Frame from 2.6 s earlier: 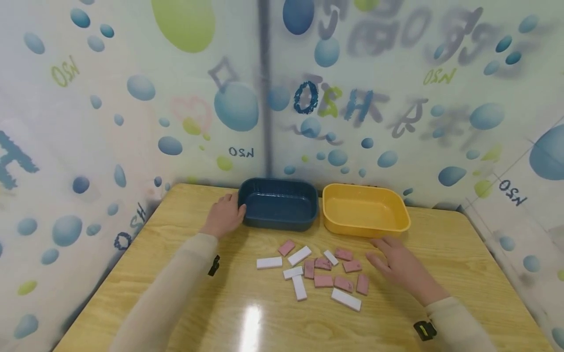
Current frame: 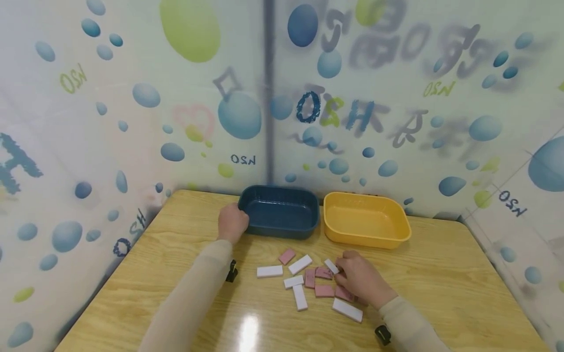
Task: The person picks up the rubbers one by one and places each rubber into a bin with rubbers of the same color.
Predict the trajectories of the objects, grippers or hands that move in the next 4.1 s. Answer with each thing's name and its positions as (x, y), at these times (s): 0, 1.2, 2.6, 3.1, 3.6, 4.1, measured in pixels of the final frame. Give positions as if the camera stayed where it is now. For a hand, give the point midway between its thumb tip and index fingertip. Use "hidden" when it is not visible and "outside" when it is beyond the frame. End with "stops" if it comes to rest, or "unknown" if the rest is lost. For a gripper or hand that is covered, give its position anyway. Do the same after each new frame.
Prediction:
small white rubber: (331, 266) (327, 253) (310, 223) (309, 222) (308, 224) (300, 225)
right hand: (334, 274) (328, 261) (312, 227) stops

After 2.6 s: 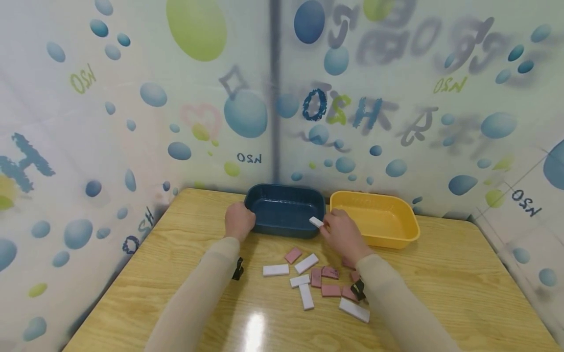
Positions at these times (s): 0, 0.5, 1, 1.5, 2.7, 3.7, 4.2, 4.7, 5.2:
right hand: (318, 226) (317, 226) (315, 225) (315, 225) (318, 241) (311, 258) stops

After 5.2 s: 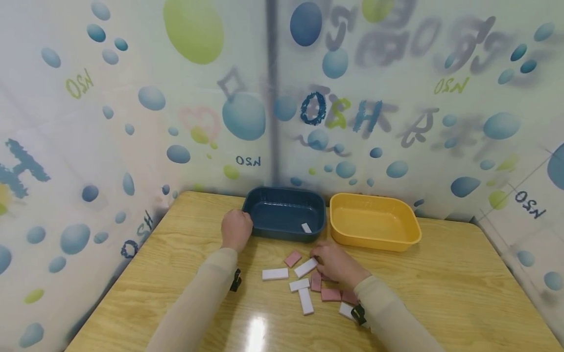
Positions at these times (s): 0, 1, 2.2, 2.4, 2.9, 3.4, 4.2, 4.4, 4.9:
long white rubber: (305, 267) (305, 263) (314, 222) (313, 220) (314, 219) (315, 216) (314, 226) stops
right hand: (309, 262) (309, 260) (318, 224) (317, 222) stops

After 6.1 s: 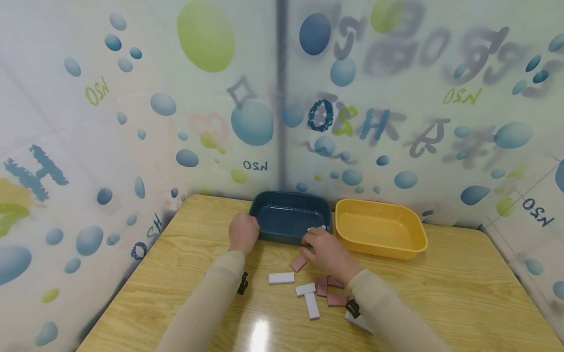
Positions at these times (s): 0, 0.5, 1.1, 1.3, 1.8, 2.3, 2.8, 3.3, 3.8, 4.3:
long white rubber: (281, 278) (281, 278) (281, 278) (281, 278) (281, 278) (281, 278) (281, 278) (283, 273) (284, 257) (291, 235)
right hand: (298, 248) (289, 261) (288, 277) (287, 278) (288, 280) (288, 278) (288, 278) (289, 275) (290, 261) (295, 241)

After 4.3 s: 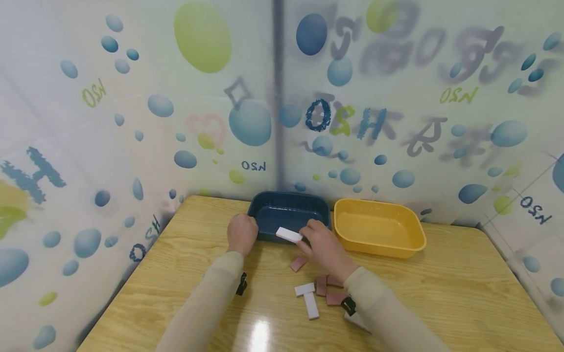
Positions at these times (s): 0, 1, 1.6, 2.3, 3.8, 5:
long white rubber: (289, 235) (298, 227) (298, 230) stops
right hand: (294, 241) (300, 230) (298, 231) (303, 230) (304, 264) (307, 293)

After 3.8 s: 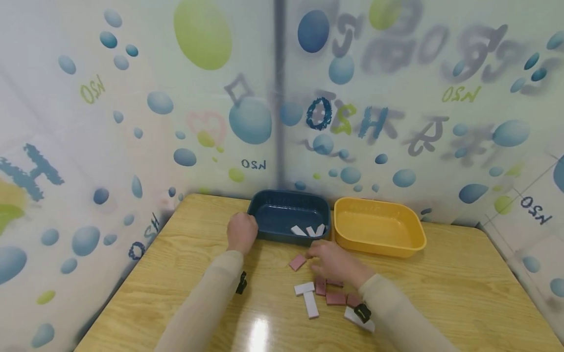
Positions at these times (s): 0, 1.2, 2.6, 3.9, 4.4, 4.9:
medium white rubber: (304, 287) (304, 289) (302, 281) (303, 231) (299, 227) (295, 225)
right hand: (304, 263) (307, 292) (306, 285) (304, 239) (300, 236) (295, 234)

